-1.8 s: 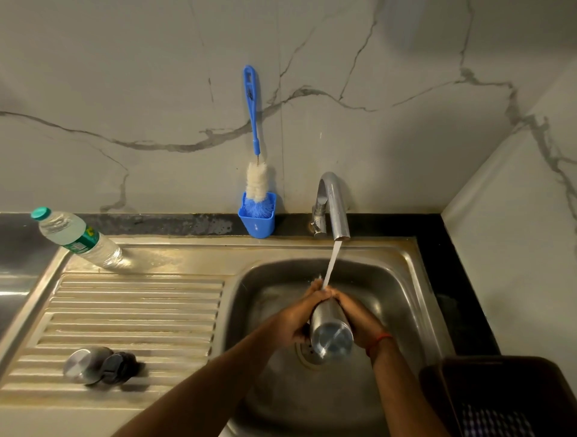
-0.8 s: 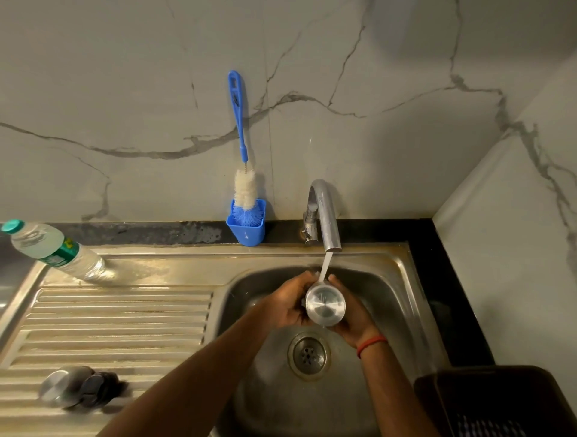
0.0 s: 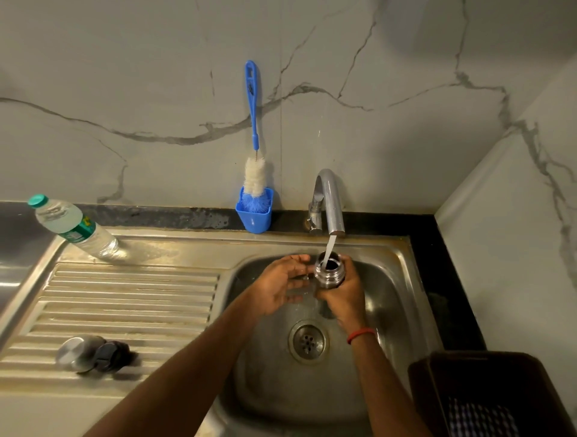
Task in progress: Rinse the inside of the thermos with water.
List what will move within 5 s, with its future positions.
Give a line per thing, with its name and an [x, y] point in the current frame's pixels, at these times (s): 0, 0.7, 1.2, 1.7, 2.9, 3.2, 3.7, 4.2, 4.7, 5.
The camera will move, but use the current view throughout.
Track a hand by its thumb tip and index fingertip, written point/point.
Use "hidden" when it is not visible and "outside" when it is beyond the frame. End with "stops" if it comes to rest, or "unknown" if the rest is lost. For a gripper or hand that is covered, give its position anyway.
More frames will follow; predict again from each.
stainless steel thermos: [329, 281] [327, 274] [329, 278] [332, 308] [313, 313] [312, 322] [351, 312] [306, 324] [188, 356] [97, 375]
left hand: [304, 269]/[312, 261] [307, 231]/[307, 224] [342, 237]/[321, 217] [336, 308]/[327, 295] [295, 278]/[310, 326] [290, 279]/[312, 333] [312, 299]/[315, 327] [271, 311]/[283, 312] [146, 355]/[191, 336] [46, 373]/[115, 356]
right hand: [313, 293]/[325, 259] [310, 286]/[327, 253] [315, 275]/[341, 246] [346, 270]/[357, 271] [331, 281]/[319, 300] [344, 281]/[314, 298] [380, 282]/[345, 296] [323, 283]/[307, 310] [223, 314]/[201, 332] [125, 333]/[135, 337]

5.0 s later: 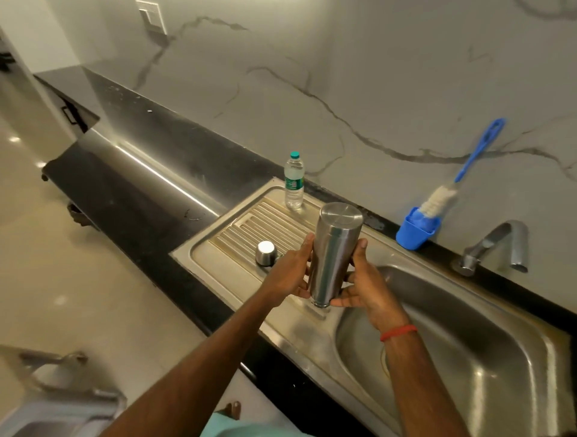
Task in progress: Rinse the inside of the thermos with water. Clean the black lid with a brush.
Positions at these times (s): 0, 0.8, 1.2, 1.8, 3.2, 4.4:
stainless steel thermos: [333, 252] [224, 224] [217, 226] [211, 229] [208, 235] [208, 235]
black thermos lid: [284, 264] [284, 264] [284, 264] [284, 264] [280, 262] [324, 226]
left hand: [311, 235]/[320, 256] [209, 207]/[218, 230] [206, 213]/[214, 232] [201, 213]/[210, 235] [181, 177]/[202, 194] [316, 201]/[332, 223]
right hand: [357, 239]/[337, 252] [237, 212]/[229, 221] [230, 217]/[221, 218] [223, 224]/[214, 222] [273, 274]/[282, 255] [299, 233]/[323, 211]

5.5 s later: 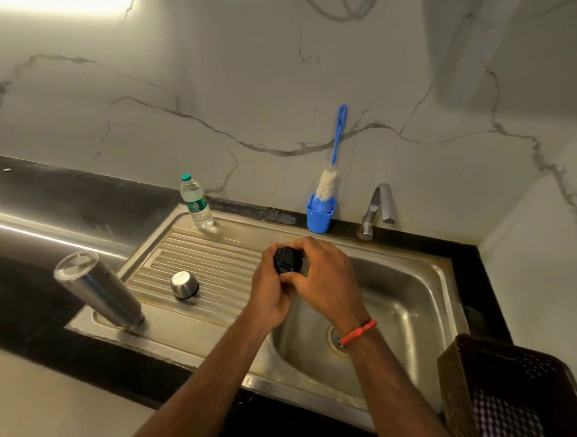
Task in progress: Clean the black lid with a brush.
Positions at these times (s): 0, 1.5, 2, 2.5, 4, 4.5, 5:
black thermos lid: [288, 260] [312, 233] [309, 202] [307, 194] [286, 239] [280, 243] [273, 246]
blue and white bottle brush: [333, 167] [333, 167] [333, 167] [334, 165] [342, 216] [339, 244] [354, 280]
left hand: [279, 246]/[298, 250] [320, 223]/[319, 225] [309, 193]/[309, 200] [303, 188]/[305, 198] [281, 218]/[297, 235] [276, 224]/[291, 241] [259, 220]/[285, 236]
right hand: [284, 275]/[292, 247] [317, 235]/[326, 229] [328, 170]/[334, 174] [332, 146]/[342, 153] [362, 171]/[335, 198] [339, 266]/[345, 249] [357, 282]/[353, 290]

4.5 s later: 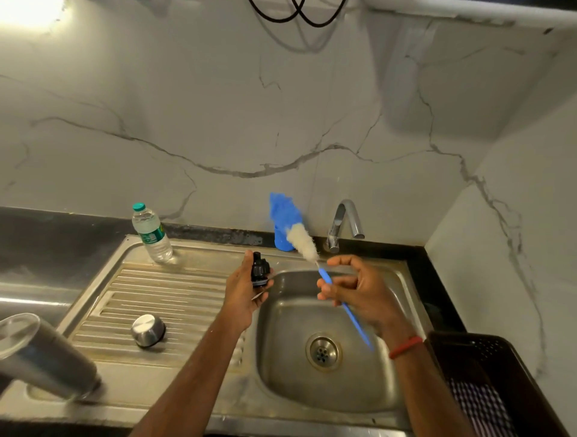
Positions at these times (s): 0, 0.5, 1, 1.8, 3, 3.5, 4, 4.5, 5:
black thermos lid: [260, 271] [254, 276] [271, 288] [282, 294] [278, 277] [278, 279] [274, 275] [274, 282] [264, 290]
blue and white bottle brush: [317, 264] [331, 297] [337, 307] [331, 300] [336, 295] [346, 313] [349, 307] [322, 292] [329, 300]
left hand: [252, 252]/[268, 266] [234, 251]/[262, 263] [239, 254]/[280, 261] [239, 266]/[286, 267] [270, 259]/[286, 265] [266, 261]/[285, 269] [265, 259]/[281, 270] [251, 258]/[282, 266] [252, 263]/[276, 267]
right hand: [325, 289]/[327, 271] [338, 300]/[335, 308] [344, 312]/[341, 310] [340, 308]/[335, 307] [341, 306]/[336, 313] [347, 322]/[343, 330] [354, 316]/[347, 319] [337, 306]/[327, 298] [339, 308]/[330, 303]

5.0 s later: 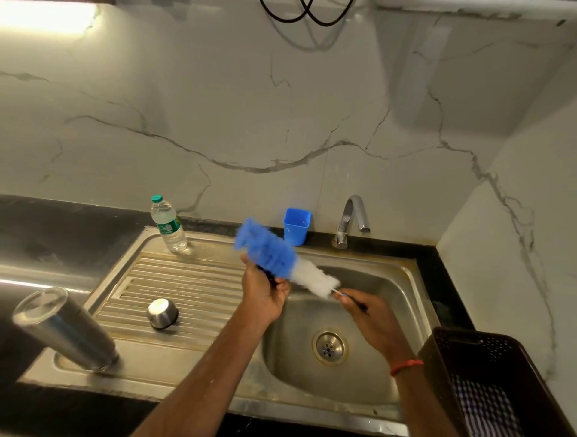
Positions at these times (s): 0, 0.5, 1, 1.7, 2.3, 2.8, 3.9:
black thermos lid: [270, 277] [264, 269] [272, 264] [267, 277] [274, 274] [260, 277] [266, 270]
blue and white bottle brush: [333, 289] [342, 291] [353, 287] [341, 293] [316, 275] [333, 296] [345, 279]
left hand: [258, 251]/[281, 256] [258, 253]/[280, 255] [263, 249]/[284, 260] [267, 253]/[287, 260] [271, 260]/[289, 262] [262, 255]/[280, 258] [264, 250]/[284, 261]
right hand: [341, 297]/[333, 292] [345, 297]/[339, 290] [363, 298]/[354, 293] [346, 293]/[351, 305] [331, 286]/[331, 294] [341, 300]/[344, 310] [352, 289]/[350, 293]

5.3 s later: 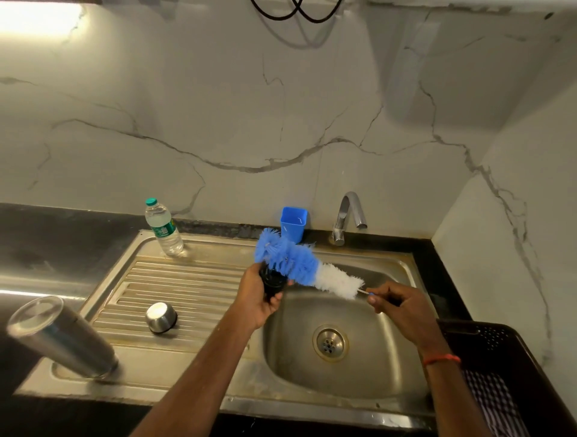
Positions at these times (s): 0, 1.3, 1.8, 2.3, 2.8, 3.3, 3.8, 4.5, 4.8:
black thermos lid: [273, 279] [284, 284] [279, 273] [284, 283] [281, 279] [273, 283] [281, 291] [262, 265] [271, 266]
blue and white bottle brush: [357, 289] [336, 279] [366, 271] [328, 273] [338, 274] [362, 290] [350, 286] [339, 283] [322, 268]
left hand: [268, 262]/[288, 272] [273, 265]/[296, 277] [273, 257]/[287, 267] [275, 265]/[291, 269] [272, 260]/[287, 265] [270, 258]/[285, 266] [270, 257]/[291, 270] [260, 249]/[274, 251] [261, 251]/[274, 253]
right hand: [364, 297]/[367, 301] [347, 295]/[351, 297] [369, 286]/[369, 285] [342, 285]/[341, 287] [350, 288]/[353, 288] [366, 300]/[367, 298] [352, 295]/[354, 293] [349, 292]/[354, 301] [337, 285]/[342, 293]

